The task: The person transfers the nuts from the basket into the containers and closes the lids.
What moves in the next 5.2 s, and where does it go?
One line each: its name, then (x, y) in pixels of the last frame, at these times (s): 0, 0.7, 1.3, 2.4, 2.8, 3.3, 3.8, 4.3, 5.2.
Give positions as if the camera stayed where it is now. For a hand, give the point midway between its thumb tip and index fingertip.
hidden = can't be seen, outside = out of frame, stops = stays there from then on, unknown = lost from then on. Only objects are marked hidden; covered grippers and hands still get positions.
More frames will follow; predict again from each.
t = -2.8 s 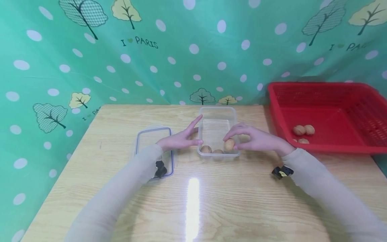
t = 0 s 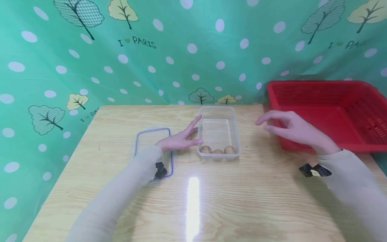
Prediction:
brown walnut: (303, 141) (303, 141) (303, 141) (303, 141) (303, 141) (303, 141) (304, 139) (305, 137) (302, 127)
right hand: (260, 126) (281, 124) (289, 128) (301, 135) unknown

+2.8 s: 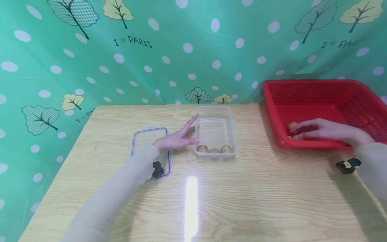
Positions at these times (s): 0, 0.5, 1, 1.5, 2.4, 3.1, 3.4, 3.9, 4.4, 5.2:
brown walnut: (297, 138) (297, 138) (298, 137) (299, 135) (297, 126) (284, 125) (276, 126) (264, 128) (247, 132) (225, 136)

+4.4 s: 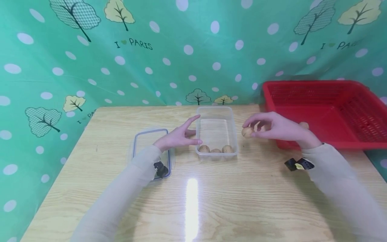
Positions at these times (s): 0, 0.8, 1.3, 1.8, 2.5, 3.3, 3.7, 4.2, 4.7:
brown walnut: (247, 132) (225, 137) (213, 136) (207, 138) (204, 141) stops
right hand: (247, 132) (223, 136) (210, 135) (203, 138) (200, 141) (205, 131) (209, 128) (219, 125) (234, 121)

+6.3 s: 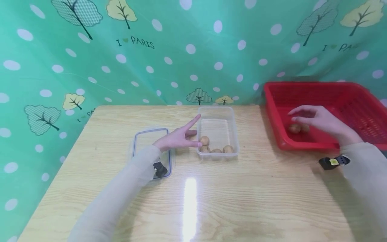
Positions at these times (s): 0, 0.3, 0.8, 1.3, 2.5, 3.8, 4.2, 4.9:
brown walnut: (294, 128) (294, 128) (294, 128) (292, 129) (291, 117) (258, 119) (244, 124) (222, 135)
right hand: (291, 119) (294, 121) (293, 124) (288, 129) (292, 117) (257, 118) (242, 124) (220, 134)

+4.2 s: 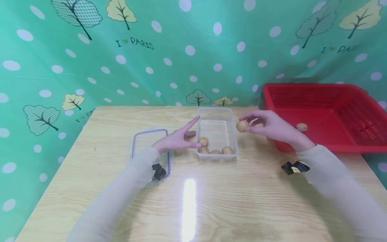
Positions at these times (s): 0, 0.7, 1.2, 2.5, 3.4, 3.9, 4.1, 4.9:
brown walnut: (242, 126) (221, 136) (213, 143) (217, 144) stops
right hand: (242, 125) (219, 135) (211, 143) (213, 135) (249, 116) (273, 111) (278, 112) (298, 116)

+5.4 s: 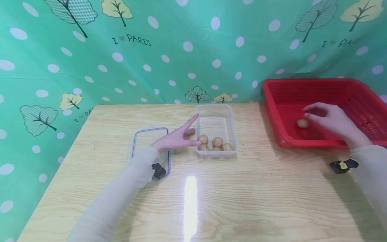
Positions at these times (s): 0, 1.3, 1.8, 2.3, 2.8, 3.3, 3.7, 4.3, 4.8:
brown walnut: (302, 124) (296, 130) (294, 129) (296, 122) (298, 116) (297, 111) (285, 111) (265, 113) (248, 117)
right hand: (304, 114) (295, 130) (295, 129) (297, 121) (299, 116) (298, 110) (286, 110) (264, 112) (248, 116)

